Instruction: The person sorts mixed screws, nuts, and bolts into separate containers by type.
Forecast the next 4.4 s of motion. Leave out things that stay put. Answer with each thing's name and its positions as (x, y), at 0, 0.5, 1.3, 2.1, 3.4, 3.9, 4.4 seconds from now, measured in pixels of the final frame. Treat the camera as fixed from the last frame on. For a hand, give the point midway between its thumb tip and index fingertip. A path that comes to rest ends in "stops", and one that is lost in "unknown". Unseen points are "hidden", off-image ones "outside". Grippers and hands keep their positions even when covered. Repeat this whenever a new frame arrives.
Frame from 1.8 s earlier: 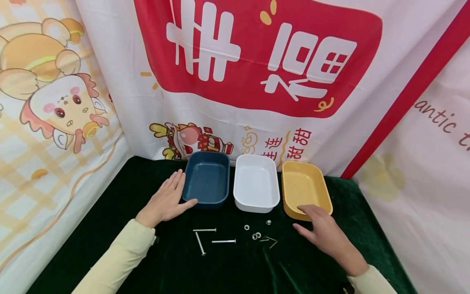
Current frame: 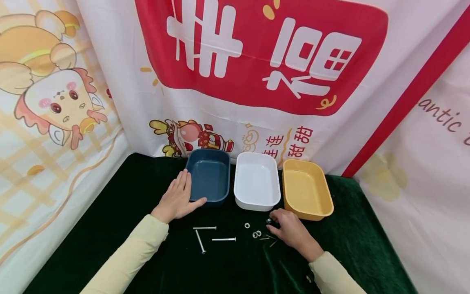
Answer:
small silver nut: (269, 220) (269, 220) (269, 221) (272, 222) (247, 204) (229, 194) (220, 185)
right hand: (265, 222) (265, 223) (264, 222) (268, 222) (242, 205) (224, 195) (215, 187)

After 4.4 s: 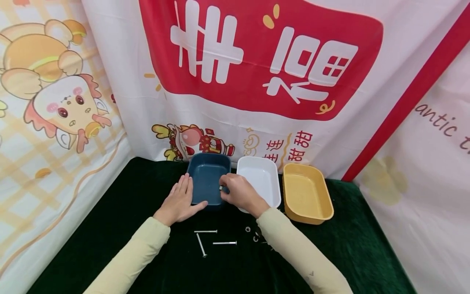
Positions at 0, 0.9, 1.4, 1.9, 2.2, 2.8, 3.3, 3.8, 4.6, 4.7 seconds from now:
right hand: (217, 189) (216, 181) (234, 182) (250, 195) (256, 205) (256, 221) (257, 231) (255, 236) stops

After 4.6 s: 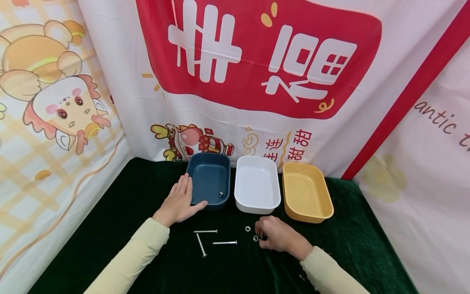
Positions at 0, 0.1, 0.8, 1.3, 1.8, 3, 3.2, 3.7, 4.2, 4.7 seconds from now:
silver hex nut: (261, 236) (261, 236) (263, 235) (262, 231) (256, 222) (230, 196) (226, 194) (218, 192) (216, 189) (194, 193)
right hand: (255, 238) (255, 238) (258, 236) (256, 232) (251, 223) (225, 198) (222, 195) (213, 195) (210, 191) (211, 185)

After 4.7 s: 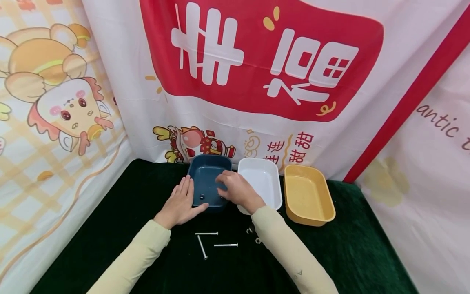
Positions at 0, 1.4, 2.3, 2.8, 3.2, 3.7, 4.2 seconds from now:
right hand: (213, 187) (252, 214) (255, 237) (253, 241) stops

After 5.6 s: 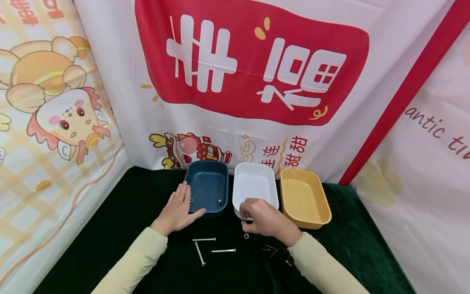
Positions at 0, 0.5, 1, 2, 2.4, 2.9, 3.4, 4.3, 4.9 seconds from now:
silver hex nut: (244, 219) (236, 209) (227, 201) (215, 196) (217, 199) (219, 204) stops
right hand: (239, 221) (230, 210) (221, 202) (210, 196) (210, 194) (226, 195) (236, 207) (244, 232) (242, 237)

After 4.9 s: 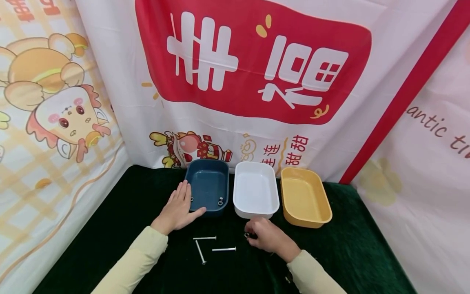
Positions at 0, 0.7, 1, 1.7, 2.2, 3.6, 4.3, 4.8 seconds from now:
silver hex nut: (246, 234) (245, 236) (244, 232) (230, 212) (220, 200) (192, 204) stops
right hand: (243, 236) (242, 238) (239, 234) (225, 213) (216, 202) (215, 192) (239, 207) (259, 222)

